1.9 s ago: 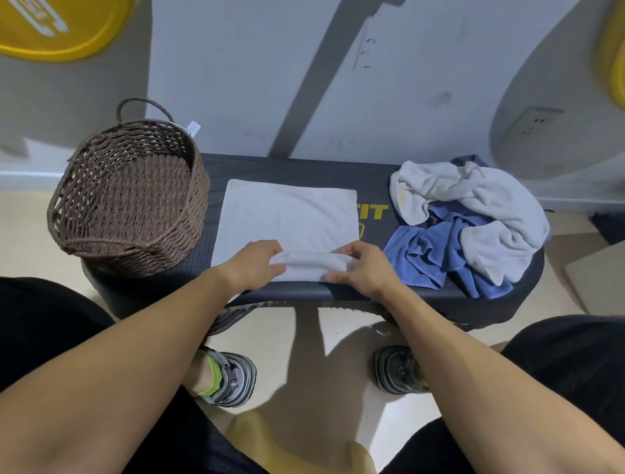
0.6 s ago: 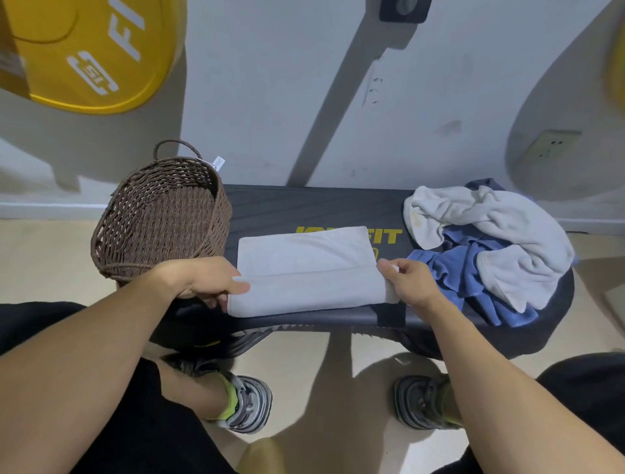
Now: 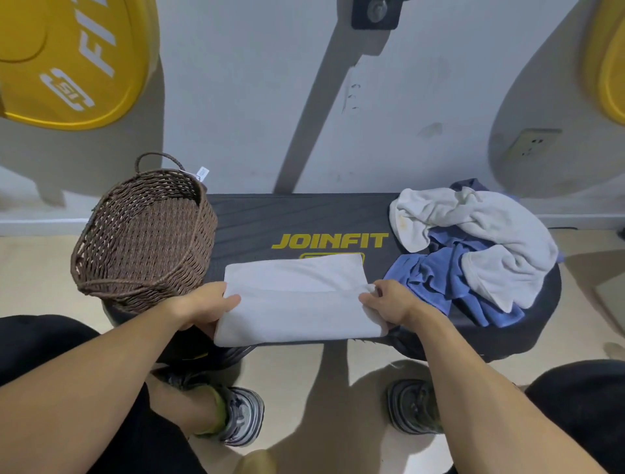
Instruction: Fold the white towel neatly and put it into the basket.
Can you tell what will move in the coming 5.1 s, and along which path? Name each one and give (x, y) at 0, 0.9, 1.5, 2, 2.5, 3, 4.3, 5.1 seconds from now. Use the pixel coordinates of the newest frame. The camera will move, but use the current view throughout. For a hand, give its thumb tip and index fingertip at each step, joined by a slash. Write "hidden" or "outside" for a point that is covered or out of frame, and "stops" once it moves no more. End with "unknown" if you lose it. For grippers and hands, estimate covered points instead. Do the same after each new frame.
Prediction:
small white towel: (299, 299) (297, 290) (298, 291) (298, 291) (299, 290) (334, 292) (311, 289) (300, 291)
left hand: (237, 297)/(242, 301) (233, 270)/(226, 284) (268, 276)/(256, 259) (306, 300)/(298, 269) (303, 302)/(297, 270) (319, 303)/(312, 271) (305, 277)/(302, 270) (287, 298)/(254, 303)
right hand: (361, 294)/(374, 304) (361, 278)/(365, 284) (357, 283)/(371, 286) (350, 288)/(363, 287) (345, 269)/(349, 280) (397, 266)/(406, 285) (332, 269)/(330, 262) (315, 315)/(299, 290)

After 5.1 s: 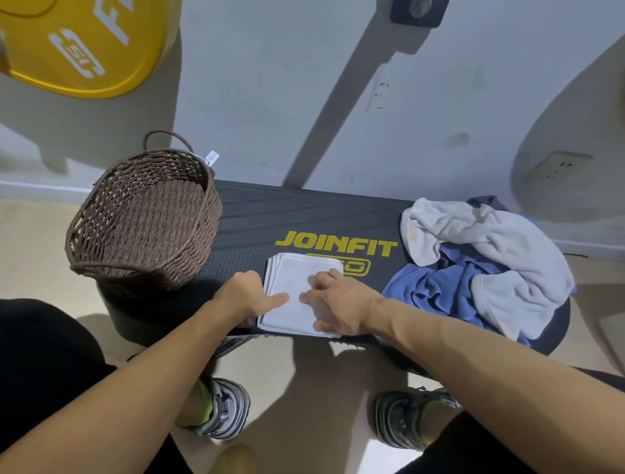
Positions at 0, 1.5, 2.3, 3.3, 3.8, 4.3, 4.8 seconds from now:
small white towel: (301, 293) (328, 298) (326, 293) (324, 293) (321, 290) (323, 292) (334, 284)
left hand: (286, 299)/(252, 300) (296, 286)/(286, 255) (307, 317)/(314, 303) (301, 273)/(288, 285) (303, 277)/(287, 278) (309, 286)/(287, 298) (333, 267)/(316, 275)
right hand: (314, 321)/(300, 293) (351, 261)/(359, 265) (352, 342)/(339, 292) (345, 280)/(359, 283) (345, 273)/(359, 277) (343, 282)/(363, 287) (354, 279)/(376, 281)

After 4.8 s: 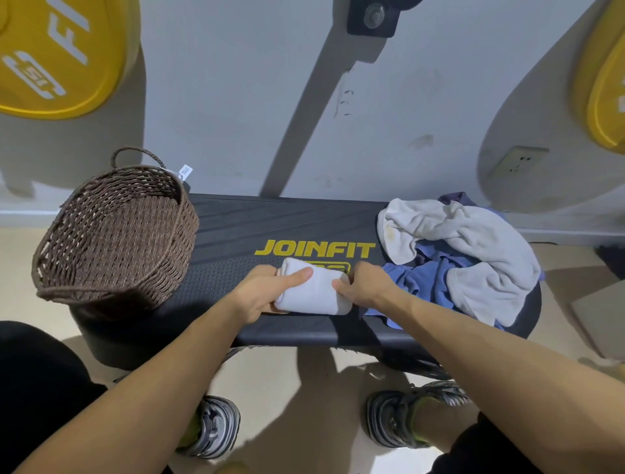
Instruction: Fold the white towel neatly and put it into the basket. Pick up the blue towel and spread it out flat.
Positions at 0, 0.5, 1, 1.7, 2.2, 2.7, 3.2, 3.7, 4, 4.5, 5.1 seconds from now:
small white towel: (314, 289) (293, 269) (200, 248) (107, 245) (115, 276) (113, 273) (136, 267) stops
blue towel: (422, 281) (422, 281) (422, 281) (422, 281) (422, 281) (422, 281) (422, 281) (422, 281) (422, 281) (455, 290) (401, 244)
crumpled stained white towel: (478, 242) (478, 242) (478, 242) (478, 242) (478, 242) (478, 242) (478, 242) (478, 242) (484, 253) (482, 245) (460, 237)
left hand: (311, 273)/(296, 281) (289, 251)/(298, 234) (190, 223)/(205, 214) (90, 248)/(91, 236) (103, 262)/(111, 255) (103, 264)/(111, 246) (238, 217)/(238, 216) (439, 272)/(430, 247) (469, 275)/(446, 250) (412, 268)/(408, 271) (348, 202)/(341, 211)
right hand: (334, 282)/(356, 282) (290, 300)/(294, 278) (204, 233)/(241, 252) (111, 236)/(135, 224) (133, 274)/(139, 262) (138, 273)/(139, 247) (347, 229)/(351, 218) (484, 238)/(496, 223) (492, 233)/(498, 232) (478, 244)/(481, 228) (465, 248)/(453, 230)

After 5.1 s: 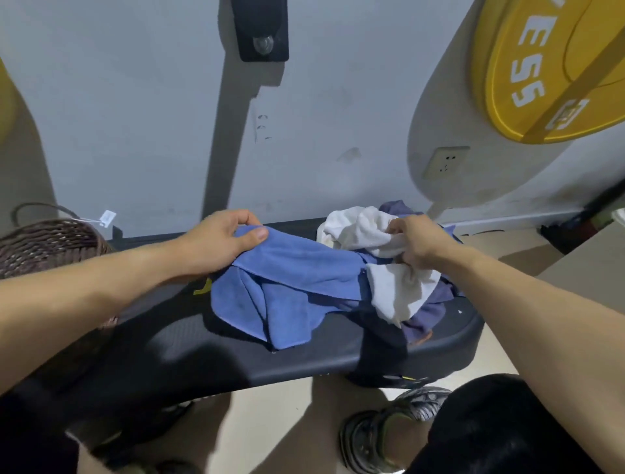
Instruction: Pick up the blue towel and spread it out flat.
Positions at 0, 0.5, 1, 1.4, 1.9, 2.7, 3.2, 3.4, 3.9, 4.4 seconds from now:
blue towel: (285, 283) (235, 296) (210, 306) (228, 270) (240, 242) (263, 247) (262, 295) (259, 295) (252, 287) (239, 272)
crumpled stained white towel: (386, 249) (327, 245) stops
left hand: (266, 231)/(262, 241) (226, 257)/(229, 254) (182, 265)/(186, 266) (183, 245)/(178, 253) (162, 199)/(164, 217) (155, 235)/(143, 245) (202, 305)/(183, 311) (181, 293)/(167, 285) (169, 265)/(165, 265) (191, 207)/(189, 206)
right hand: (402, 256)/(389, 239) (307, 273)/(304, 254) (275, 300)/(279, 298) (291, 201)/(289, 215) (338, 162)/(328, 170) (372, 173)/(368, 180) (310, 271)/(316, 263) (281, 294)/(286, 263) (277, 280)/(282, 268) (268, 302)/(262, 288)

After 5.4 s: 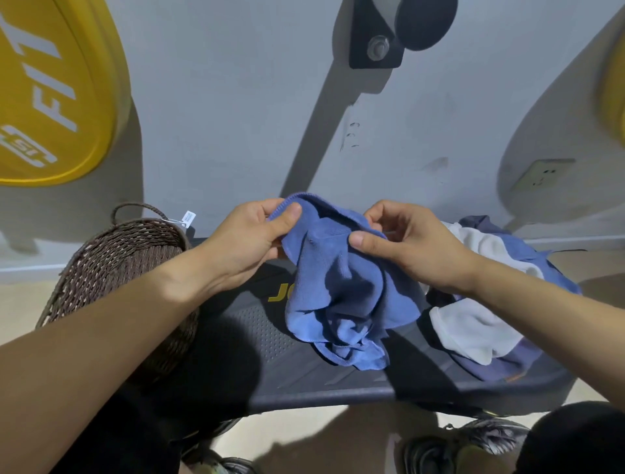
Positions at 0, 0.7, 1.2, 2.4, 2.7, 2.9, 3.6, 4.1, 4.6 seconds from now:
blue towel: (342, 283) (330, 303) (324, 295) (322, 294) (323, 299) (324, 304) (320, 298) (323, 301) (324, 319)
left hand: (299, 207)/(312, 214) (285, 260)/(283, 270) (259, 249)/(255, 260) (283, 319)/(262, 321) (279, 337)/(272, 334) (262, 318)/(253, 317) (337, 349)/(337, 335) (304, 343)/(305, 340) (275, 332)/(278, 332)
right hand: (353, 238)/(364, 238) (360, 289)/(382, 297) (376, 254)/(376, 237) (366, 310)/(395, 323) (382, 307)/(382, 313) (383, 306)/(389, 310) (366, 318)/(361, 309) (355, 354)/(357, 326) (365, 285)/(374, 285)

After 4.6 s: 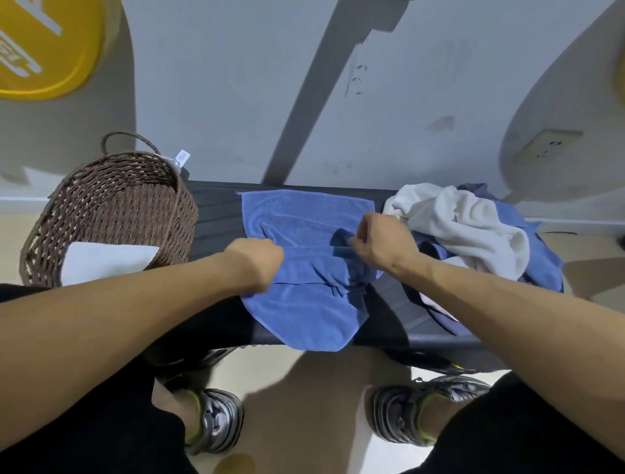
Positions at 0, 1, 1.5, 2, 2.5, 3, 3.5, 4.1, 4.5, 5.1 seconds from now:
blue towel: (311, 266) (307, 252) (313, 277) (308, 247) (307, 247) (302, 251) (300, 254) (316, 278) (312, 282) (300, 277)
left hand: (262, 274)/(265, 274) (306, 273)/(296, 275) (280, 247)/(269, 254) (283, 203)/(278, 212) (276, 297)/(253, 289) (254, 260)/(247, 266) (249, 294)/(233, 292) (244, 318)/(230, 318) (246, 337)/(229, 346) (240, 328)/(231, 335)
right hand: (354, 237)/(363, 238) (322, 309)/(336, 303) (351, 288)/(347, 295) (375, 186)/(374, 181) (345, 306)/(354, 294) (324, 312)/(331, 305) (322, 302)/(329, 309) (406, 342)/(411, 338) (303, 247)/(307, 237) (253, 208)/(261, 205)

